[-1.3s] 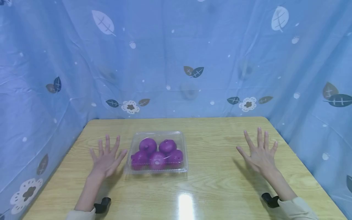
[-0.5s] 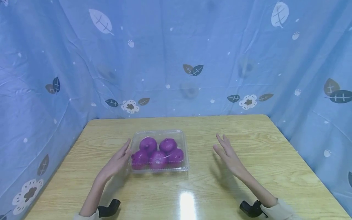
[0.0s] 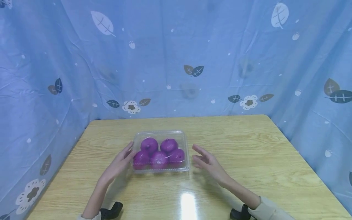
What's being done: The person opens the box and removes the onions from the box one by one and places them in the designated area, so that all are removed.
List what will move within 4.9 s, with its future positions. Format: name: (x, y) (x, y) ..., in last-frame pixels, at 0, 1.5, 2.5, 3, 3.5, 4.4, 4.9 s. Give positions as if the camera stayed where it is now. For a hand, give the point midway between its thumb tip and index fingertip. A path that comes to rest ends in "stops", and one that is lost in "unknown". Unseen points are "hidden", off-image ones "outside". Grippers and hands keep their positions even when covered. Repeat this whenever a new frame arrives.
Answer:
left hand: (133, 147) (132, 153) (131, 154) (132, 166) (135, 168) (134, 158) (132, 163)
right hand: (196, 153) (186, 160) (188, 160) (190, 161) (188, 163) (188, 160) (187, 168)

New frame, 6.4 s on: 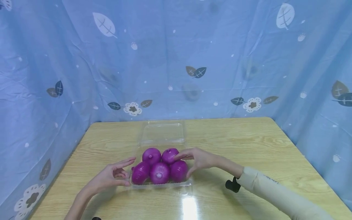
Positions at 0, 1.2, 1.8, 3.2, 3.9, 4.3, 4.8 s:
purple onion: (179, 170) (179, 165) (193, 168) (215, 159) (209, 134) (209, 130) (206, 129)
right hand: (180, 169) (176, 172) (187, 171) (214, 162) (207, 136) (207, 130) (204, 129)

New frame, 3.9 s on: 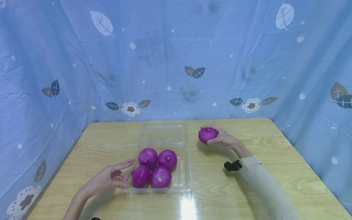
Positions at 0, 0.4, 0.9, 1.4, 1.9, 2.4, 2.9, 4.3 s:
right hand: (205, 137) (206, 131) (202, 130) (203, 130) (205, 130) (205, 131) (207, 131) (182, 163)

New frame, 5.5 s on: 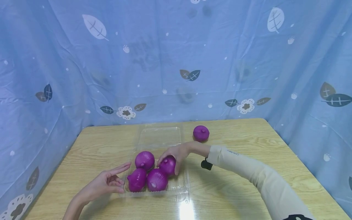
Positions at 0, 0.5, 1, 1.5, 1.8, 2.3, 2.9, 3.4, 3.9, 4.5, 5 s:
purple onion: (168, 166) (172, 160) (183, 161) (200, 171) (210, 169) (225, 161) (226, 146) (221, 135) stops
right hand: (167, 171) (167, 166) (179, 167) (195, 178) (207, 173) (224, 165) (224, 149) (219, 137) (217, 135) (222, 134) (223, 133)

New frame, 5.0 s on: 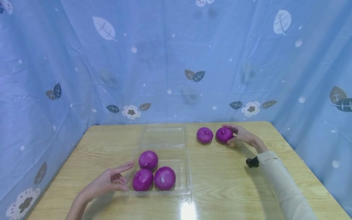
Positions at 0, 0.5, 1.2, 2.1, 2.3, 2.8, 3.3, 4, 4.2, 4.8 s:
purple onion: (165, 178) (165, 178) (165, 178) (165, 179) (167, 180) (172, 172) (180, 168) (192, 167) (193, 163) (200, 166)
right hand: (227, 135) (229, 130) (199, 155) (167, 179) (165, 186) (169, 182) (176, 174) (188, 170) (191, 165) (197, 167)

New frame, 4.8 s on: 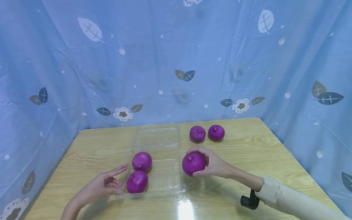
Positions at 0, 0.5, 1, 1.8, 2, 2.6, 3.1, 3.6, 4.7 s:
purple onion: (194, 164) (213, 166) (238, 160) (243, 136) (243, 133) stops
right hand: (191, 165) (212, 167) (238, 161) (242, 136) (242, 133) (243, 132) (243, 131) (243, 130) (234, 131)

